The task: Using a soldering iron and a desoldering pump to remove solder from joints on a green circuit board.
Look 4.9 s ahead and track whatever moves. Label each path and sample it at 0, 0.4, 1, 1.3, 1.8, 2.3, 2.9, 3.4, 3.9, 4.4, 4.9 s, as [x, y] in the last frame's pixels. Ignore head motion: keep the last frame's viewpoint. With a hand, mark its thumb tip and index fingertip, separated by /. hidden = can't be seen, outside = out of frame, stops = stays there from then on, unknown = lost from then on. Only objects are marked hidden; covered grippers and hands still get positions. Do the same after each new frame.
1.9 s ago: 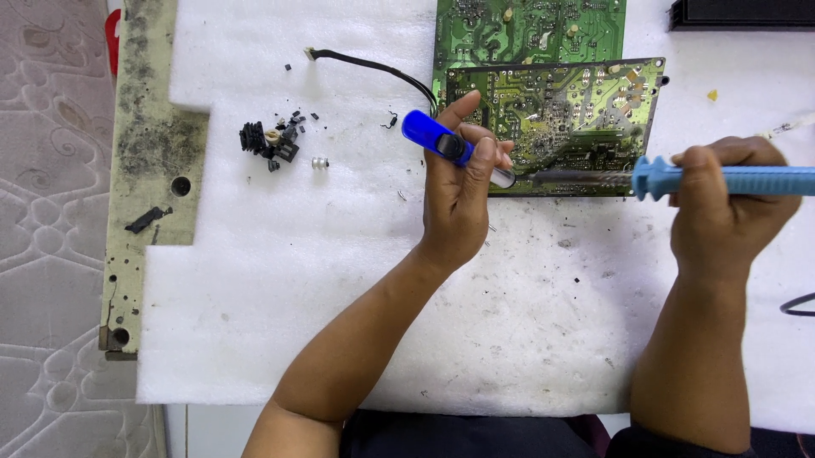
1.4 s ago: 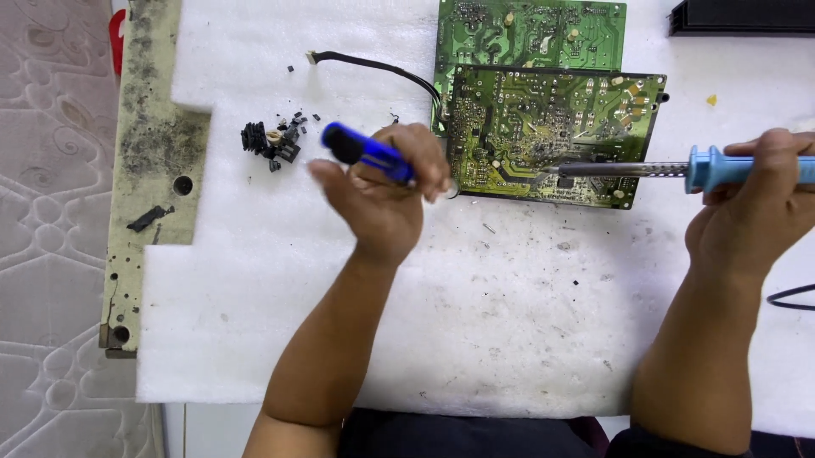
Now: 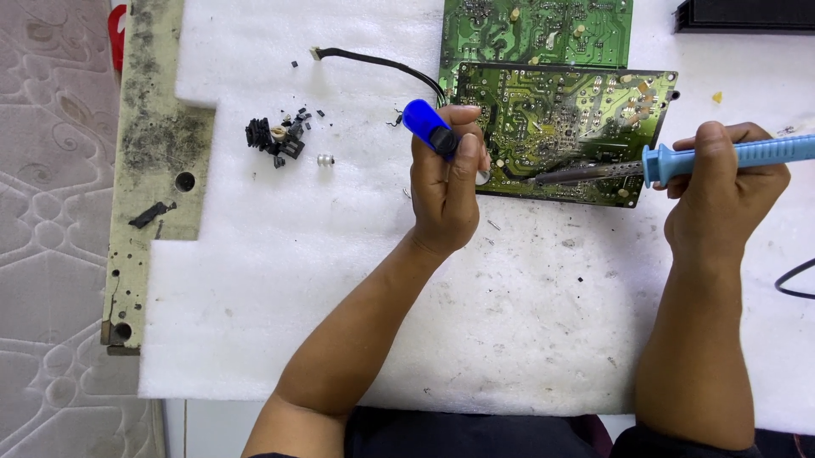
light blue soldering iron: [684, 163] [684, 163] [673, 179] [671, 182] [677, 172] stops
left hand: [468, 143]/[475, 117] [473, 145]/[479, 120] [472, 143]/[478, 116] [474, 142]/[479, 113] [472, 142]/[477, 113] [478, 144]/[476, 112] [469, 140]/[459, 101] [483, 140]/[454, 92] stops
right hand: [706, 127]/[697, 151] [703, 127]/[695, 151] [686, 144]/[693, 166] [677, 148]/[687, 172] [687, 133]/[690, 158] [684, 137]/[690, 164] [677, 137]/[682, 159] [670, 142]/[683, 156] [666, 149]/[683, 160] stops

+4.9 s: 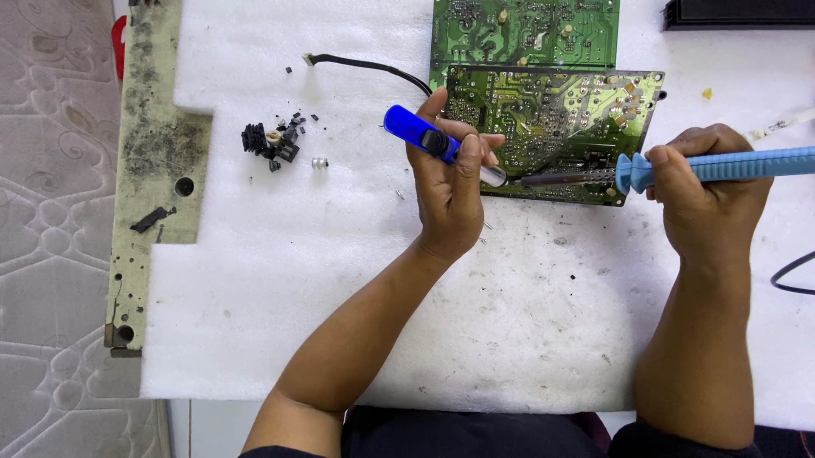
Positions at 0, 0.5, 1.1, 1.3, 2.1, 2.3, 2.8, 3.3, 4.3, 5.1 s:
blue and silver desoldering pump: [444, 148] [450, 149] [371, 150] [354, 127] [384, 128] [405, 137] [402, 146] [402, 157] [394, 161] [360, 145]
light blue soldering iron: [662, 170] [667, 166] [677, 162] [678, 160] [680, 158] [682, 158] [573, 183] [553, 187] [554, 186] [548, 191]
left hand: [471, 142]/[444, 96] [475, 146]/[450, 97] [316, 125]/[398, 173] [333, 97]/[355, 67] [382, 111]/[362, 80] [387, 112]/[376, 92] [376, 128]/[364, 94] [384, 138]/[357, 93] [402, 153]/[356, 99] [342, 125]/[311, 86]
right hand: [653, 150]/[674, 160] [664, 136]/[673, 156] [687, 128]/[681, 157] [689, 127]/[687, 155] [696, 122]/[686, 149] [701, 116]/[684, 145] [531, 210]/[562, 171] [512, 209]/[543, 179] [517, 203]/[544, 173] [521, 203]/[535, 188]

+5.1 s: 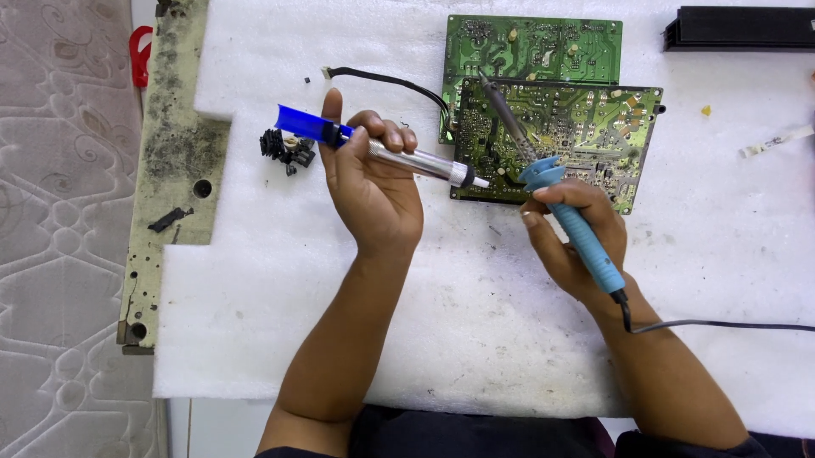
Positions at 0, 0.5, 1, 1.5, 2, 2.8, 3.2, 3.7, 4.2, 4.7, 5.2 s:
blue and silver desoldering pump: [379, 150] [394, 149] [399, 141] [448, 147] [451, 148] [449, 147] [449, 147] [450, 148] [456, 148] [453, 148] [447, 154]
light blue soldering iron: [558, 197] [639, 176] [744, 155] [690, 159] [687, 160] [686, 160] [684, 163] [679, 177] [662, 209] [669, 183] [667, 187]
left hand: [364, 131]/[336, 94] [363, 121]/[373, 111] [409, 132]/[383, 94] [468, 150]/[456, 109] [472, 150]/[460, 109] [471, 148]/[457, 106] [471, 148]/[457, 106] [474, 150]/[457, 107] [485, 153]/[474, 124] [473, 153]/[467, 116] [472, 157]/[452, 110]
right hand: [531, 209]/[546, 194] [621, 185]/[637, 177] outside/[761, 146] [747, 127]/[681, 149] [743, 129]/[677, 149] [744, 128]/[675, 149] [702, 131]/[679, 152] [685, 144]/[680, 159] [641, 181]/[657, 192] [660, 158]/[665, 168] [653, 163]/[657, 177]

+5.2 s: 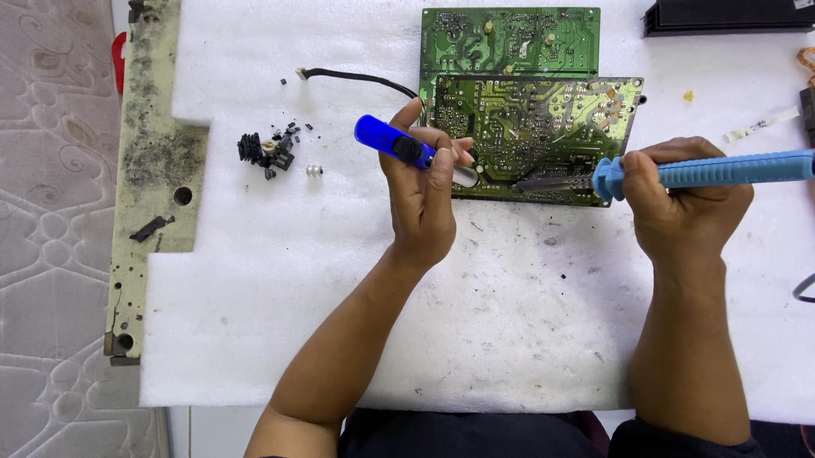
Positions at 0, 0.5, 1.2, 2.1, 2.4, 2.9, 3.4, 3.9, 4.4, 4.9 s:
blue and silver desoldering pump: [416, 153] [433, 159] [439, 162] [442, 163] [445, 163] [456, 164] [346, 158] [316, 139] [324, 135] [403, 143]
light blue soldering iron: [646, 177] [646, 175] [655, 171] [653, 171] [654, 171] [691, 153] [679, 155] [676, 154] [676, 154] [667, 161]
left hand: [442, 155]/[419, 108] [457, 161]/[440, 117] [464, 164]/[447, 120] [467, 164]/[451, 123] [469, 162]/[453, 121] [477, 168]/[466, 128] [274, 150]/[373, 174] [274, 114]/[279, 77] [289, 118]/[299, 88] [425, 149]/[408, 114]
right hand: [631, 152]/[635, 167] [635, 146]/[641, 159] [641, 144]/[644, 157] [641, 146]/[648, 155] [643, 146]/[648, 156] [707, 120]/[691, 140] [697, 121]/[671, 142] [702, 120]/[676, 144] [713, 119]/[682, 145] [689, 126]/[663, 146]

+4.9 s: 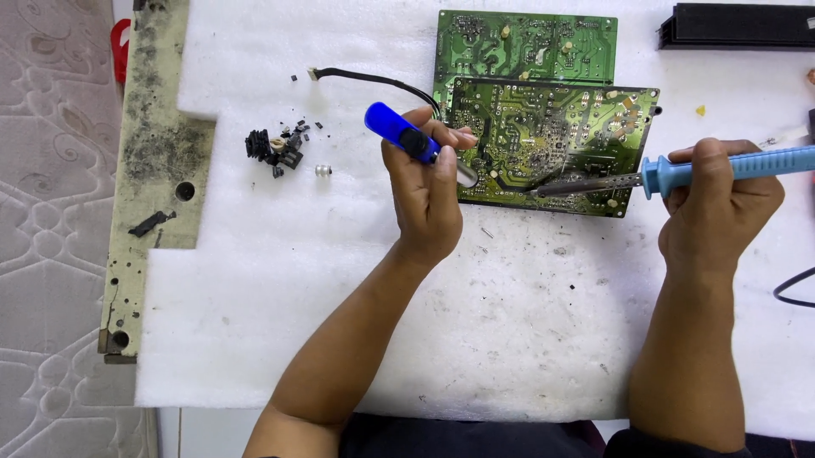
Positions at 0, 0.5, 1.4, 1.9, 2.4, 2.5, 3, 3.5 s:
light blue soldering iron: [684, 174] [681, 173] [655, 176] [655, 169] [658, 165] [658, 165] [654, 165] [653, 160]
left hand: [444, 154]/[429, 117] [453, 160]/[444, 123] [459, 162]/[453, 122] [452, 155]/[440, 114] [452, 152]/[440, 109] stops
right hand: [708, 140]/[680, 159] [700, 142]/[673, 160] [665, 147]/[642, 166] [663, 141]/[643, 161] [671, 134]/[650, 154] [671, 133]/[648, 155] [668, 132]/[648, 154] [651, 127]/[639, 148]

